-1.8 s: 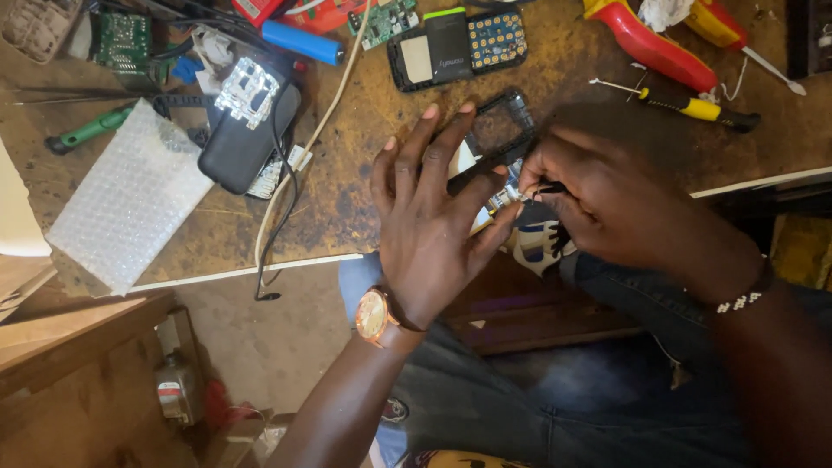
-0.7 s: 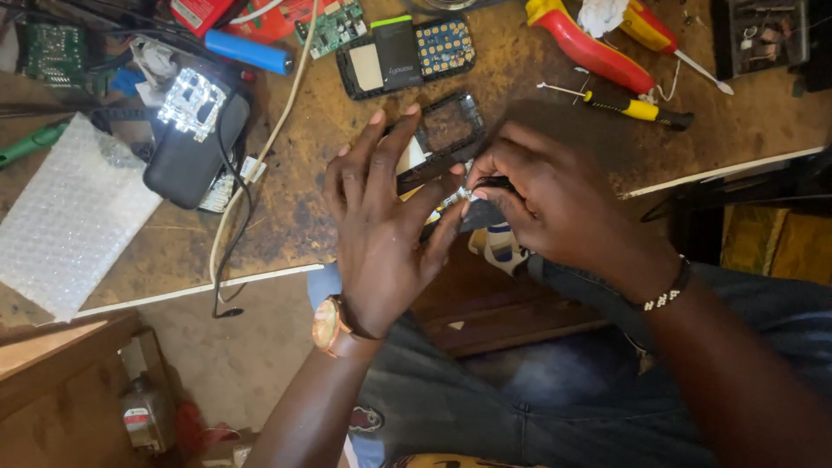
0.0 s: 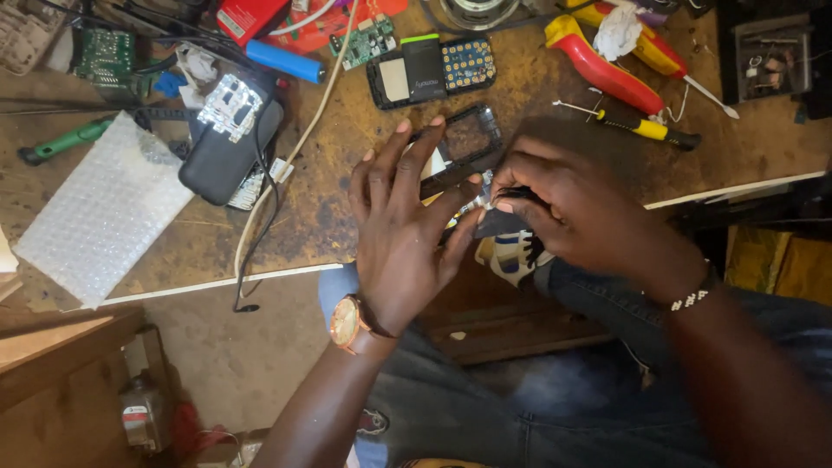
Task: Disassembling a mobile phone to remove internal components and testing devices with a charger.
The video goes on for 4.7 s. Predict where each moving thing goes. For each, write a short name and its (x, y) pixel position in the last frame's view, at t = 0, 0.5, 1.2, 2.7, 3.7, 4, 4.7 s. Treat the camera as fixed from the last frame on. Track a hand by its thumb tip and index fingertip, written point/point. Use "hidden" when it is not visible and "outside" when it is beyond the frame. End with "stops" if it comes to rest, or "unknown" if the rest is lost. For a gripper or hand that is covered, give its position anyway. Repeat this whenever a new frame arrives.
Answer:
black curved tweezers: (516, 194) (522, 194) (528, 195) (672, 223) (688, 220) (769, 193) (594, 146)
left hand: (481, 205)/(479, 191) (480, 206)/(477, 194) (479, 208)/(477, 191) (166, 134)/(160, 129) outside outside (476, 220)/(465, 169)
right hand: (500, 201)/(498, 198) (504, 204)/(497, 202) (508, 208)/(496, 205) (612, 239)/(589, 207) (635, 234)/(615, 204) (693, 201)/(670, 178) (613, 157)/(589, 137)

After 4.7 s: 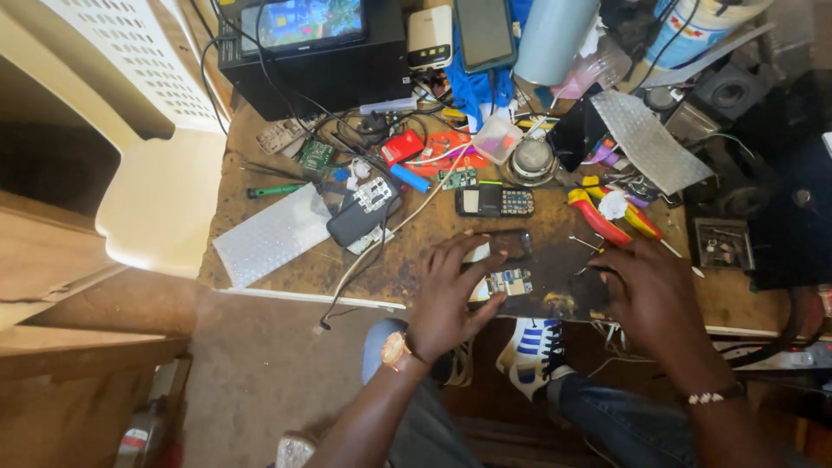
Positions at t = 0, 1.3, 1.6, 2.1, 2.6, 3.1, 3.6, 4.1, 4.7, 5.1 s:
black curved tweezers: (595, 269) hidden hidden (613, 265) stops
left hand: (506, 291)/(504, 257) (513, 292)/(506, 256) (513, 291)/(499, 260) (510, 291)/(497, 260) (506, 280)/(495, 255) (495, 267)/(484, 243) (499, 259)/(485, 240) (469, 336)/(432, 284) (521, 401)/(533, 372) outside/(557, 432)
right hand: (609, 279)/(592, 262) outside outside (727, 342)/(725, 317) (684, 268)/(686, 250) (502, 402)/(505, 403) (510, 369)/(513, 349) (508, 366)/(512, 344) (504, 404)/(509, 392) (498, 431)/(502, 413)

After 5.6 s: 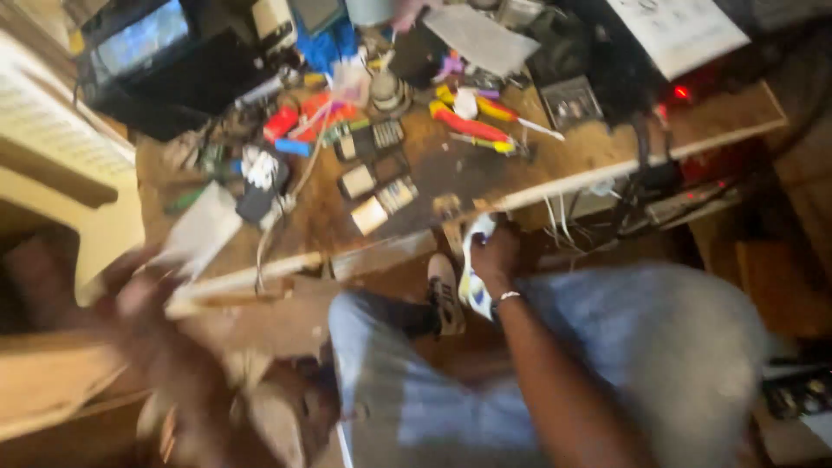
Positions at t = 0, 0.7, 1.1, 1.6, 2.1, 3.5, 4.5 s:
small square tub of yellow flux: hidden hidden hidden (411, 287) (386, 272) (353, 242) (347, 237)
white square tub lid: hidden hidden hidden (406, 269) (386, 260) (451, 157) (451, 157)
red and yellow flat screwdriver: (516, 118) (516, 118) (516, 118) (516, 118) (516, 118) (516, 118) (495, 104)
left hand: (174, 264)/(130, 244) (364, 239)/(374, 237) (364, 248)/(374, 242) (429, 317)/(427, 269) (392, 288)/(375, 283) (369, 255)/(369, 227) (368, 250)/(352, 211)
right hand: (481, 236)/(493, 220) (477, 251)/(487, 261) (494, 233)/(505, 249) (388, 286)/(420, 257) (377, 265)/(390, 241) (536, 118)/(534, 122) (506, 115)/(497, 105)

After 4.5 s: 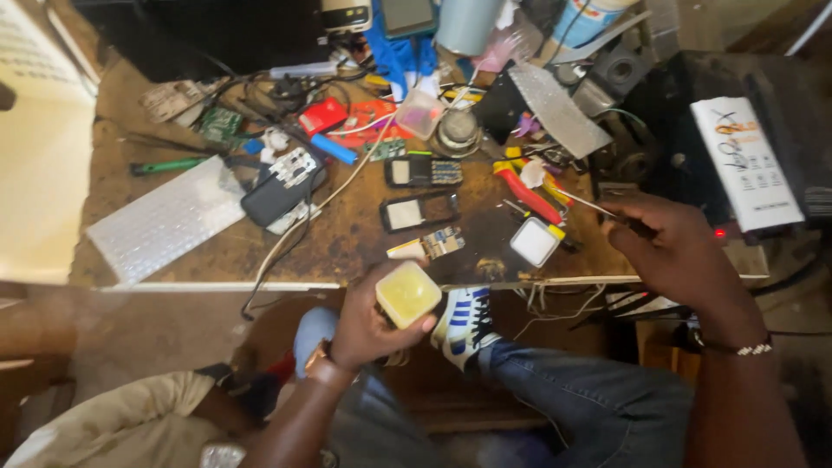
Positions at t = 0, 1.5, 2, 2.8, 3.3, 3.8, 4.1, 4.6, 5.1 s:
small square tub of yellow flux: (407, 294) (387, 272) (375, 265) (375, 261) (347, 246) (337, 241) stops
red and yellow flat screwdriver: (607, 213) (455, 272) (621, 193) (575, 189) (581, 182) (556, 179) (521, 253) (444, 280) (425, 297)
crumpled white tissue: (533, 173) (533, 173) (533, 173) (533, 173) (533, 173) (534, 176) (489, 228) (412, 269) (406, 279)
left hand: (432, 318)/(419, 265) (395, 280)/(388, 235) (392, 270)/(375, 228) (393, 268)/(372, 220) (382, 255)/(322, 230) (373, 255)/(308, 215) (414, 295)/(399, 257) (411, 284)/(407, 255) (406, 280)/(406, 267)
right hand: (610, 225)/(595, 208) (490, 269)/(466, 263) (636, 202)/(626, 186) (577, 200)/(576, 185) (579, 190)/(580, 182) (545, 186)/(550, 183) (511, 238)/(507, 243) (453, 284)/(441, 291) (432, 306)/(425, 310)

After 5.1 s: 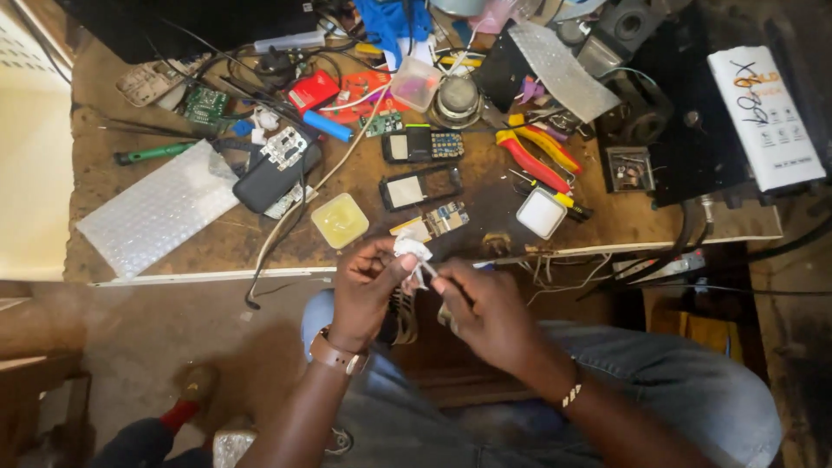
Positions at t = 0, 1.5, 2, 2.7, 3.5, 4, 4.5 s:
small square tub of yellow flux: (339, 220) (340, 219) (389, 235) (412, 250) (411, 252) (407, 246) (343, 212)
red and yellow flat screwdriver: (433, 274) (620, 166) (471, 244) (457, 261) (448, 270) (449, 268) (514, 228)
crumpled white tissue: (412, 256) (596, 57) stops
left hand: (412, 257)/(412, 245) (367, 250)/(296, 182) (402, 256)/(344, 196) (418, 268)/(392, 217) (417, 270)/(392, 221) (413, 264)/(380, 212) (390, 236)/(355, 197)
right hand: (440, 283)/(434, 287) (624, 185)/(623, 162) (485, 254)/(473, 243) (464, 268)/(460, 261) (455, 275)/(447, 272) (467, 279)/(456, 272) (523, 235)/(509, 226)

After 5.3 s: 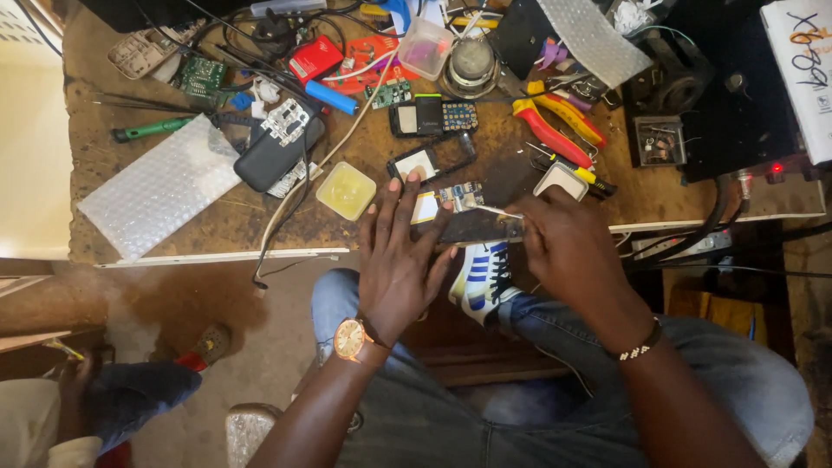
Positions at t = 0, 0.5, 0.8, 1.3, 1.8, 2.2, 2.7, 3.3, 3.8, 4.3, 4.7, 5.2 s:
right hand: (530, 227)/(511, 218) (536, 231)/(515, 220) (526, 235)/(506, 221) (525, 231)/(510, 219) (539, 230)/(521, 216) (539, 231)/(524, 219) (532, 221)/(517, 212) (529, 219)/(509, 208) (535, 232)/(513, 216) (540, 213)/(526, 204) (540, 215)/(524, 206) (536, 219)/(519, 209)

